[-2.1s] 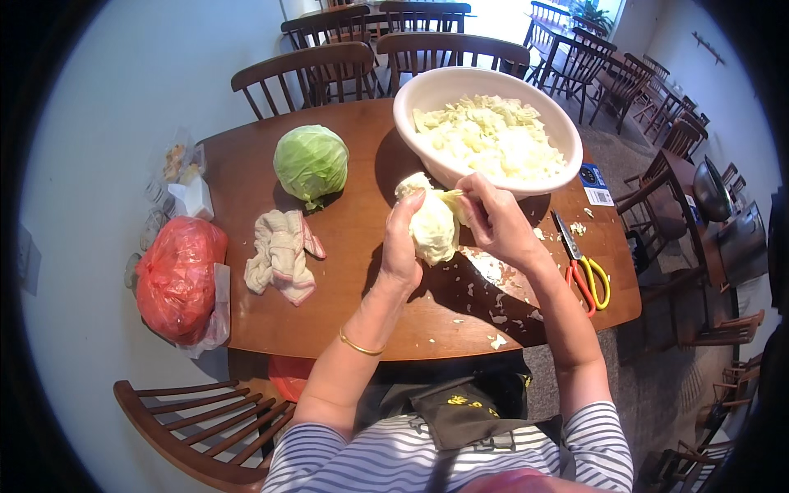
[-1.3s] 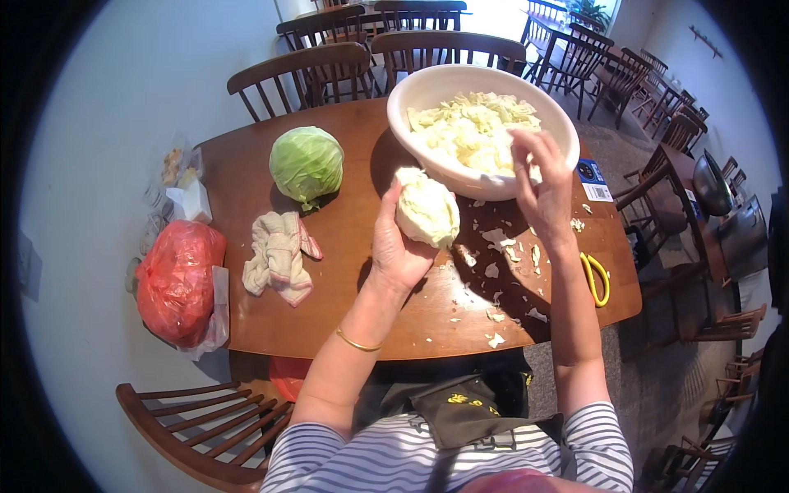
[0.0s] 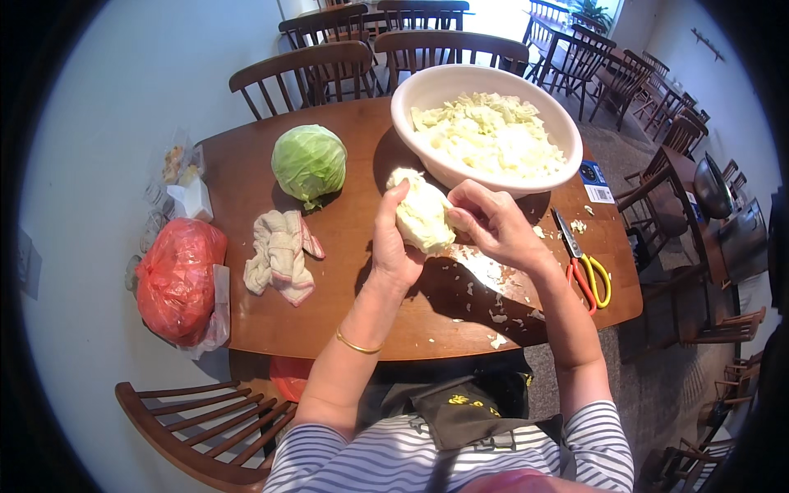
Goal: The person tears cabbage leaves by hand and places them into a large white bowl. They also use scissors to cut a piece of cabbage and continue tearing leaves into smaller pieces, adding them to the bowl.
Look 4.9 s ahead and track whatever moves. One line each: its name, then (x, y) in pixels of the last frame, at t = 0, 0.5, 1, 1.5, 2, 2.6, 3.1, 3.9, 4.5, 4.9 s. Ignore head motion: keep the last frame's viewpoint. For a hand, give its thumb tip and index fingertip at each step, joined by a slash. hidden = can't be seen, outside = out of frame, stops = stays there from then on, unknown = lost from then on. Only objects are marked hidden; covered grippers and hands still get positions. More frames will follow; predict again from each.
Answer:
pale cabbage heart: (422, 213) (437, 224) (433, 223) (427, 220) (438, 235) (447, 231) (437, 235) (440, 225) (415, 208) (404, 204)
left hand: (399, 182)/(421, 180) (419, 185)/(458, 200) (418, 187)/(444, 185) (406, 189)/(428, 184) (429, 195)/(460, 195) (434, 197)/(463, 198) (426, 190)/(456, 191) (418, 187)/(457, 189) (389, 180)/(410, 177) (370, 181)/(394, 176)
right hand: (449, 215)/(454, 211) (539, 142)/(534, 129) (437, 233)/(439, 190) (449, 208)/(456, 201) (478, 207)/(470, 209) (520, 156)/(517, 140) (452, 217)/(450, 190) (545, 146)/(532, 132) (426, 245)/(447, 206) (435, 217)/(436, 201)

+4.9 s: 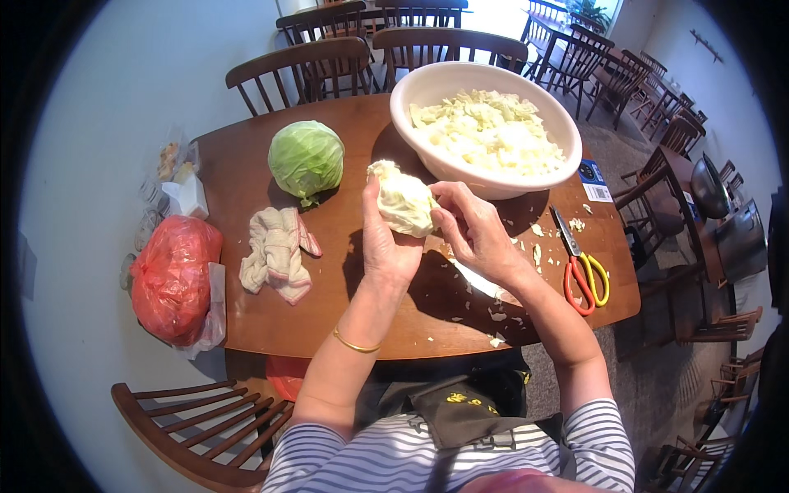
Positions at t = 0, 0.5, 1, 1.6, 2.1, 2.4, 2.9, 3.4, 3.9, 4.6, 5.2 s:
pale cabbage heart: (404, 201) (407, 202) (419, 204) (422, 210) (417, 205) (420, 208) (423, 211) (421, 210) (418, 212) (414, 204) (416, 202)
left hand: (370, 177)/(394, 173) (375, 177)/(410, 172) (393, 177)/(415, 171) (404, 186)/(420, 179) (400, 182)/(414, 177) (411, 183)/(418, 179) (421, 185)/(421, 181) (425, 189)/(420, 186) (405, 181)/(416, 182) (391, 184)/(417, 177) (389, 181)/(416, 178)
right hand: (436, 215)/(437, 198) (500, 171)/(490, 161) (450, 200)/(453, 173) (445, 206)/(434, 186) (428, 220)/(426, 186) (430, 223)/(429, 187) (433, 235)/(431, 196) (437, 237)/(435, 207) (443, 218)/(429, 185) (422, 233)/(428, 178) (428, 211)/(436, 181)

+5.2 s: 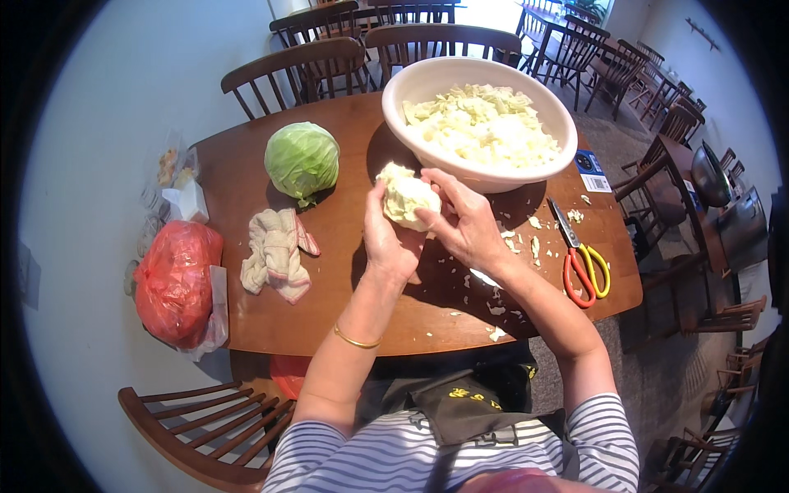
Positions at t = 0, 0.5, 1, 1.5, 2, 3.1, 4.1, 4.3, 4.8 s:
pale cabbage heart: (409, 198) (424, 208) (419, 198) (447, 195) (450, 192) (471, 231) (428, 228) (438, 234) (404, 216)
red and yellow scissors: (581, 255) (581, 255) (581, 255) (576, 253) (585, 257) (547, 282) (488, 272) (478, 287) (509, 283)
left hand: (383, 179)/(410, 174) (405, 180)/(434, 180) (385, 172)/(417, 167) (423, 186)/(448, 171) (435, 192)/(444, 170) (456, 198)/(483, 216) (422, 205)/(415, 220) (428, 206)/(427, 219) (369, 188)/(411, 198)
right hand: (422, 207)/(428, 177) (464, 177)/(459, 161) (531, 177)/(535, 140) (583, 279)/(587, 245) (591, 252)/(579, 240) (546, 306)/(546, 250) (481, 285)/(485, 275) (454, 277)/(458, 284) (502, 300)/(489, 286)

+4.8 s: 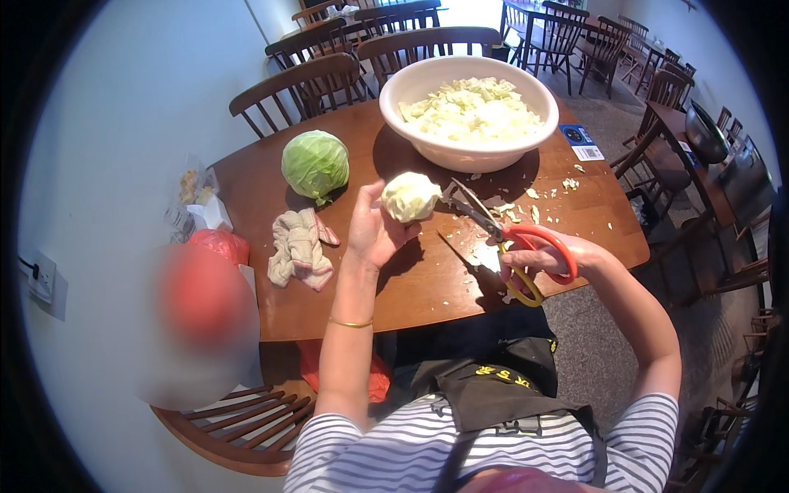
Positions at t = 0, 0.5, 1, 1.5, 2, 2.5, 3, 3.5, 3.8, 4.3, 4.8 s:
pale cabbage heart: (411, 197) (438, 185) (435, 184) (434, 184) (431, 186) (427, 187) (431, 188) (442, 192) (428, 188) (462, 205) (472, 210)
red and yellow scissors: (509, 240) (537, 243) (524, 245) (514, 242) (501, 248) (496, 245) (496, 244) (520, 241) (538, 242) (575, 209) (584, 211)
left hand: (377, 176)/(415, 181) (417, 157)/(449, 170) (411, 166)/(437, 169) (415, 169)/(431, 173) (413, 173)/(421, 181) (406, 171)/(419, 185) (404, 172)/(430, 179) (411, 173)/(436, 180) (399, 170)/(426, 175) (444, 184)/(470, 191) (468, 199)/(470, 196)
right hand: (506, 258)/(496, 252) (547, 264)/(542, 229) (533, 259)/(529, 229) (525, 259)/(519, 228) (505, 256)/(508, 246) (502, 253)/(504, 241) (504, 255)/(508, 243) (509, 254)/(506, 261) (541, 265)/(532, 245) (577, 214)/(588, 209) (465, 239)/(473, 181)

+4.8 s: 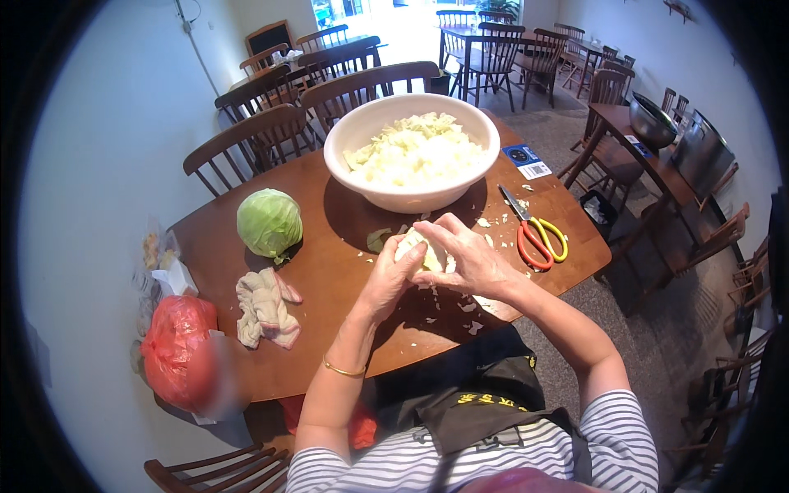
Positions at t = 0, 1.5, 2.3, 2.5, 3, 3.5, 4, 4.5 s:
pale cabbage heart: (423, 253) (368, 243) (326, 246) stops
small pale cabbage chunk: hidden (444, 220) (389, 175) (366, 158) (380, 153) (391, 166) (407, 216) (401, 221)
left hand: (418, 241)/(420, 236) (356, 226)/(377, 222) (394, 197)/(379, 173) (363, 168)/(368, 162) (376, 143)/(386, 143) (387, 158)/(396, 156) (418, 211)/(415, 206) (393, 214)/(410, 209)
right hand: (420, 281)/(420, 224) (458, 218)/(430, 212) (401, 181)/(395, 169) (379, 167)/(383, 152) (396, 142)/(396, 144) (441, 125)/(434, 119) (421, 197)/(418, 202) (444, 178)/(436, 188)

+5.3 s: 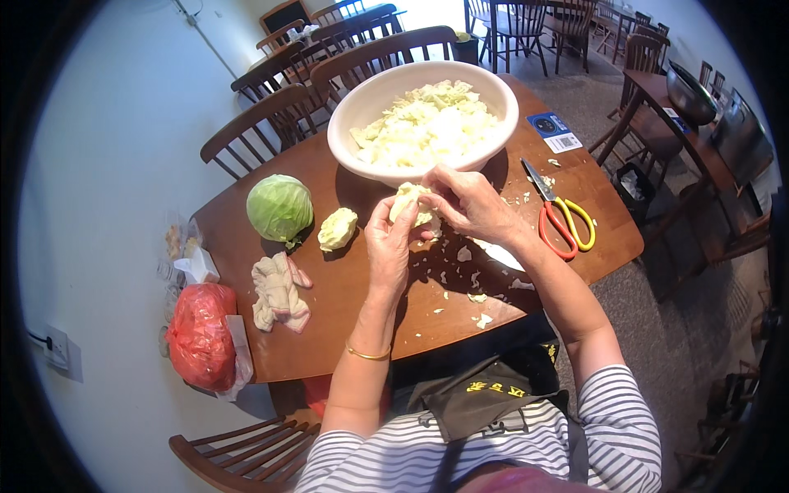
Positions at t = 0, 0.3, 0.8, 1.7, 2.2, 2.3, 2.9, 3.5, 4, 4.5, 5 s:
small pale cabbage chunk: (413, 205) (416, 209) (429, 208) (423, 213) (429, 206) (428, 206) (427, 207) (428, 241) (425, 272) (432, 214) (429, 203)
left hand: (411, 204)/(415, 195) (409, 206)/(416, 198) (426, 212)/(427, 195) (405, 210)/(413, 196) (413, 207)/(417, 194) (414, 208)/(418, 196) (409, 208)/(420, 193) (407, 239)/(433, 213) (413, 259)/(435, 246) (417, 218)/(419, 199) (420, 208)/(417, 194)
right hand: (426, 194)/(431, 188) (428, 196)/(429, 194) (472, 111)/(461, 105) (472, 166)/(457, 171) (451, 167)/(444, 155) (437, 199)/(428, 185) (446, 182)/(433, 198) (466, 199)/(453, 212) (463, 231)/(457, 238) (479, 109)/(478, 102) (433, 196)/(436, 188)

